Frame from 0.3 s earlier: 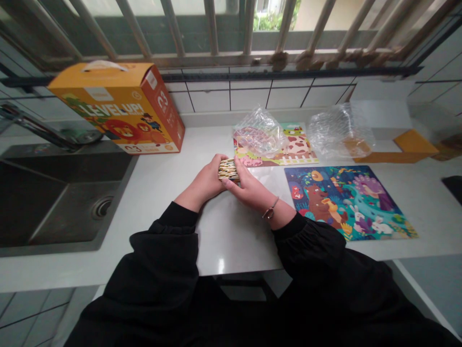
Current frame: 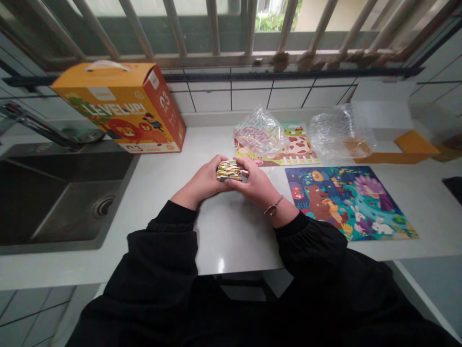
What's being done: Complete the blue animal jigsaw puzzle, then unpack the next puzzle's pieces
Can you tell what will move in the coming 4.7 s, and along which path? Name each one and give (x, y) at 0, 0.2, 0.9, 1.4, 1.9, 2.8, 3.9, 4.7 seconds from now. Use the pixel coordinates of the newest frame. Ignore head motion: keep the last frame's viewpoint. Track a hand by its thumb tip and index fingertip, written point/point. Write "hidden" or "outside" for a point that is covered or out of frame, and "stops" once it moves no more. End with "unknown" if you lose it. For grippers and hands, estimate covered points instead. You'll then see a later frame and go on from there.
stack of puzzle pieces: (229, 171) (229, 173) (223, 160) (230, 177) (235, 176) (227, 167) (222, 164) (217, 161)
blue-gray and yellow puzzle piece: hidden hidden hidden hidden hidden hidden (239, 162) (251, 170)
left hand: (239, 186)/(231, 167) (240, 190)/(232, 170) (234, 170)/(229, 160) (235, 182)/(236, 177) (237, 181)/(242, 177) (236, 166)/(224, 160) (235, 171)/(231, 158) (229, 164)/(224, 159)
right hand: (225, 182)/(230, 159) (226, 187)/(230, 167) (234, 166)/(235, 154) (220, 200)/(223, 155) (221, 191)/(228, 168) (226, 175)/(235, 162) (237, 164)/(239, 164) (250, 170)/(250, 171)

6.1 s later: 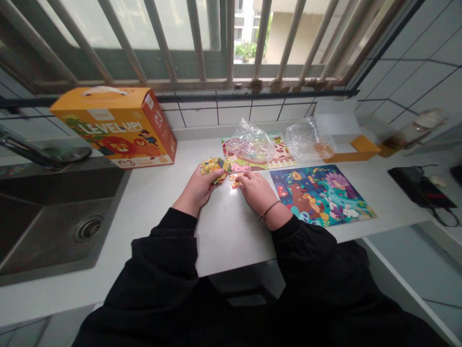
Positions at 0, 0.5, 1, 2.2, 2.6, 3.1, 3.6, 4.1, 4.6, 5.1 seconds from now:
stack of puzzle pieces: (214, 169) (216, 169) (218, 170) (223, 170) (198, 164) (204, 166) (206, 165) (206, 165) (206, 165) (213, 167)
orange and pink puzzle piece: (235, 180) (241, 179) (241, 179) (241, 179) hidden hidden hidden (261, 176) (258, 176) hidden
gray and orange puzzle piece: hidden hidden hidden (236, 165) (230, 175) (226, 185) (233, 183) (245, 178) stops
teal, green and orange puzzle piece: hidden hidden hidden hidden (208, 161) (214, 164) (216, 164) (215, 164) (216, 164) (223, 168)
left hand: (226, 172)/(219, 164) (227, 173)/(218, 163) (228, 174)/(222, 165) (235, 173)/(232, 166) (208, 160)/(203, 158) (212, 163)/(208, 160) (215, 163)/(210, 159) (214, 164)/(210, 159) (215, 164)/(211, 159) (223, 167)/(221, 162)
right hand: (240, 184)/(236, 181) (283, 203)/(282, 189) (299, 202)/(295, 188) (233, 176)/(228, 160) (233, 183)/(228, 175) (232, 188)/(224, 188) (239, 187)/(234, 187) (267, 183)/(264, 178) (261, 183)/(254, 181) (237, 179)/(233, 166)

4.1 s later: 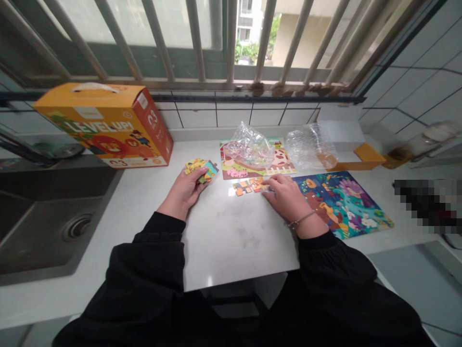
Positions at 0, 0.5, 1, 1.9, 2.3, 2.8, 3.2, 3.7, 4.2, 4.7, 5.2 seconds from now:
stack of puzzle pieces: (200, 171) (201, 171) (207, 173) (212, 174) (204, 173) (192, 167) (198, 168) (205, 173) (206, 174) (214, 180) (227, 189)
teal, green and orange puzzle piece: (210, 170) (211, 170) (217, 174) (219, 179) (221, 171) (223, 183) (224, 190) stops
yellow puzzle piece with orange patch: hidden hidden hidden hidden hidden (204, 161) (215, 167) (227, 173) (234, 167) (281, 202) (290, 203)
green puzzle piece: hidden hidden hidden hidden hidden hidden hidden hidden (220, 177) (227, 181) (253, 200)
left hand: (209, 169)/(205, 164) (209, 169)/(207, 164) (218, 173)/(216, 167) (215, 169)/(219, 168) (214, 170)/(214, 164) (198, 161)/(193, 160) (208, 167)/(205, 162) (218, 174)/(214, 165) (219, 177)/(213, 166) (225, 181)/(223, 171) (242, 194)/(234, 181)
right hand: (264, 191)/(261, 185) (257, 191)/(251, 188) (232, 186)/(229, 173) (220, 189)/(226, 173) (218, 172)/(230, 169) (225, 174)/(227, 175) (226, 173)/(226, 165) (229, 169)/(234, 171) (238, 163)/(244, 167) (289, 192)/(288, 190) (252, 212)/(250, 197)

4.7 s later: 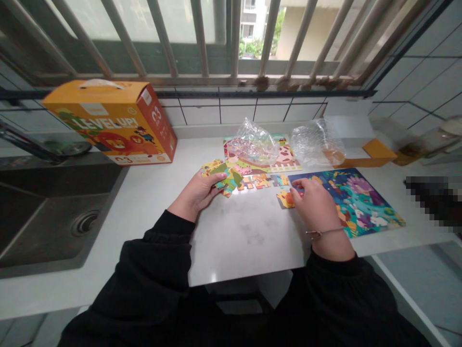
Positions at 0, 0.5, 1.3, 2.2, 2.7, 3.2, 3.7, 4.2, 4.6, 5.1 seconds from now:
stack of puzzle pieces: (218, 175) (231, 185) (214, 179) (215, 179) (243, 199) (229, 188) (212, 179) (217, 181) (241, 196) (240, 194)
yellow puzzle piece with orange patch: (286, 199) (296, 200) (286, 197) (292, 195) stops
green puzzle piece: (231, 177) (257, 196) (258, 202) (262, 199) (265, 198) (269, 197) (273, 195) stops
green and turquoise puzzle piece: hidden hidden (219, 181) (219, 181) (248, 200) (253, 198) (242, 204) (226, 206) hidden hidden
yellow puzzle piece with dark blue patch: hidden hidden hidden hidden hidden hidden (223, 182) (227, 184) (252, 198) (263, 195)
left hand: (230, 176)/(227, 167) (246, 189)/(239, 177) (229, 182)/(217, 170) (229, 183)/(218, 170) (256, 203)/(254, 189) (238, 187)/(237, 181) (219, 175)/(213, 173) (225, 178)/(219, 174) (245, 187)/(245, 184) (247, 198)/(246, 184)
right hand: (295, 188)/(294, 186) (257, 208)/(255, 193) (296, 202)/(288, 199) (266, 209)/(257, 210) (253, 214)/(250, 190) (257, 208)/(260, 193) (244, 214)/(245, 208) (245, 211)/(242, 212) (243, 210)/(243, 184) (250, 203)/(256, 190)

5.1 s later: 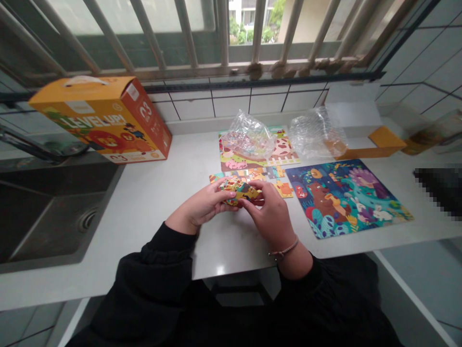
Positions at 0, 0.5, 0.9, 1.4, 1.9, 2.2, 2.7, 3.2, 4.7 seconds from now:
stack of puzzle pieces: (231, 190) (231, 187) (234, 186) (238, 189) (236, 188) (235, 187) (235, 185) (235, 185) (241, 190)
yellow puzzle piece with dark blue patch: (249, 191) (264, 190) (280, 206) (281, 207) stops
yellow puzzle piece with brown spots: hidden hidden hidden (252, 190) (256, 189) (258, 185) (278, 182) (295, 175) (296, 176)
yellow and lime puzzle piece: hidden hidden hidden hidden hidden hidden (251, 187) (251, 186) (304, 191)
left hand: (238, 195)/(239, 179) (233, 186)/(231, 176) (237, 185)/(233, 176) (248, 191)/(242, 180) (247, 189)/(241, 177) (246, 188)/(240, 176) (241, 186)/(235, 175) (242, 186)/(235, 177) (248, 194)/(243, 178)
right hand: (242, 200)/(247, 186) (258, 191)/(264, 183) (283, 202)/(284, 198) (255, 200)/(255, 190) (262, 191)/(269, 186) (266, 189)/(273, 187) (289, 180)/(295, 182) (299, 178)/(304, 178) (259, 193)/(264, 197)

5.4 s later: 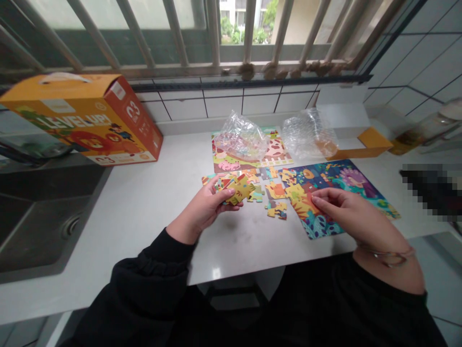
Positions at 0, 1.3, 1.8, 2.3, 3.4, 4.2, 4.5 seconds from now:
stack of puzzle pieces: (232, 189) (228, 188) (228, 192) (227, 192) (198, 182) (209, 195) (208, 194)
yellow animal-face puzzle piece: (241, 189) (251, 212) (251, 212) (251, 212) (251, 212) hidden hidden
yellow, gray and red puzzle piece: hidden (233, 185) (243, 190) (247, 186) (229, 223) (237, 221) (237, 221)
orange lion puzzle piece: hidden hidden hidden hidden (209, 179) (228, 198) (236, 194)
left hand: (237, 191)/(233, 177) (233, 188)/(231, 178) (237, 197)/(235, 179) (237, 196)/(233, 178) (205, 186)/(199, 177) (219, 205)/(223, 189) (216, 199)/(219, 187)
right hand: (306, 198)/(310, 204) (257, 198)/(260, 196) (249, 195)/(254, 199) (257, 189)/(261, 194) (224, 237)/(224, 230) (235, 203)/(239, 209) (242, 198)/(244, 206)

